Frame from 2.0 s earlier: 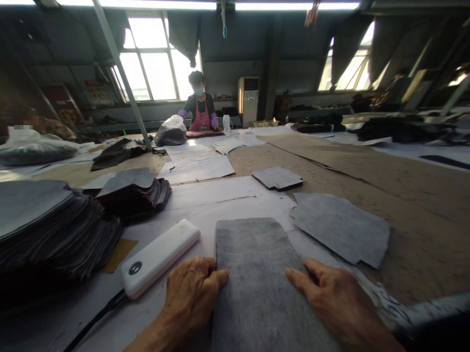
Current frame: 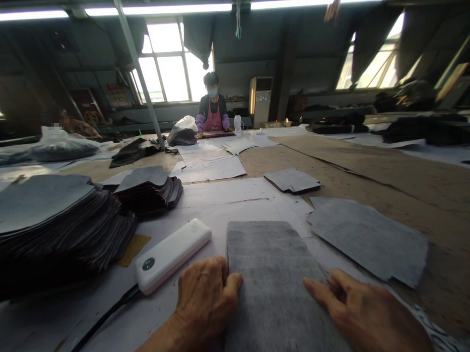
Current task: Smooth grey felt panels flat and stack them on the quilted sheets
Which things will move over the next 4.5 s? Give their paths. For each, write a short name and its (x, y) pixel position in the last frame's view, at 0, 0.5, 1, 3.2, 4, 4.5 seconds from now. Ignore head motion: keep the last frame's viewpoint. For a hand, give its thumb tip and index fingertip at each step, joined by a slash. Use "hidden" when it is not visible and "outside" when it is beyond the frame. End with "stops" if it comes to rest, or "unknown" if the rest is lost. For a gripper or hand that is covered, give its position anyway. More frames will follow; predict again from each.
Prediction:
stack of grey felt panels: (273, 295) (274, 297) (278, 300) (280, 288) (281, 295) (285, 302)
left hand: (231, 272)/(223, 287) (255, 301)/(255, 254) (262, 300)/(253, 244) (275, 343)/(287, 282) outside/(286, 280) outside/(284, 277)
right hand: (311, 279)/(331, 309) (310, 278)/(329, 305) (312, 279)/(335, 308) (287, 239)/(281, 231) (289, 237)/(282, 227) (302, 258)/(310, 272)

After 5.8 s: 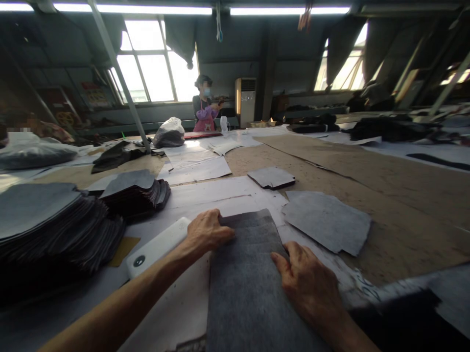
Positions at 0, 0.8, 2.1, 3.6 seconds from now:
stack of grey felt panels: (251, 291) (250, 284) stops
left hand: (230, 231)/(222, 225) (214, 245)/(209, 262) (213, 250)/(210, 265) (234, 259)/(226, 227)
right hand: (279, 252)/(283, 256) (280, 252)/(286, 261) (281, 254)/(288, 268) (274, 258)/(265, 237)

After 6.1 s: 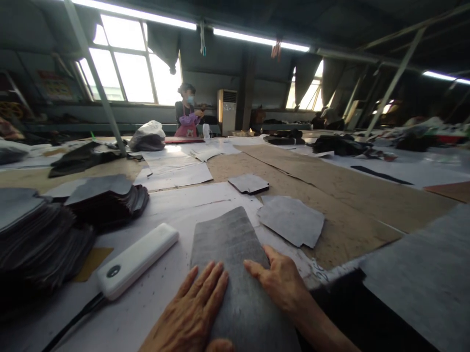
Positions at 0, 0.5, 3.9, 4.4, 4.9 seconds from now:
stack of grey felt panels: (236, 282) (230, 275) hidden hidden hidden
left hand: (231, 351)/(233, 275) (203, 254)/(187, 228) unknown

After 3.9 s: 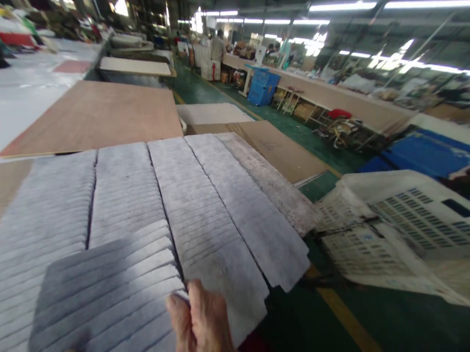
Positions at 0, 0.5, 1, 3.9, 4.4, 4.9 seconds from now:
stack of grey felt panels: (110, 308) (181, 260) (263, 172) (241, 155) (242, 155) (245, 153)
right hand: (173, 304)/(178, 297) (221, 240)/(220, 254) (271, 150)/(274, 157) (245, 140)/(247, 141) stops

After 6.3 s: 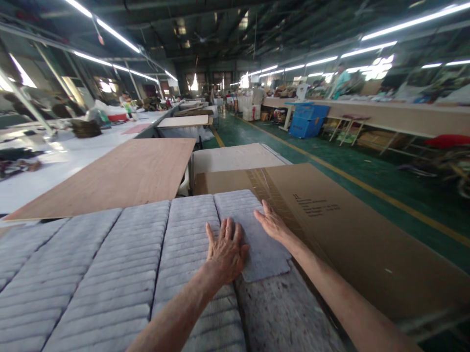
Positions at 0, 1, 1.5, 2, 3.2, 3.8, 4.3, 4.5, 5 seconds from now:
left hand: (244, 244)/(240, 225) (245, 234)/(231, 214) unknown
right hand: (255, 211)/(260, 201) (251, 207)/(253, 203) (257, 210)/(263, 212) (256, 213)/(261, 215) (256, 213)/(264, 219) (256, 218)/(263, 223) unknown

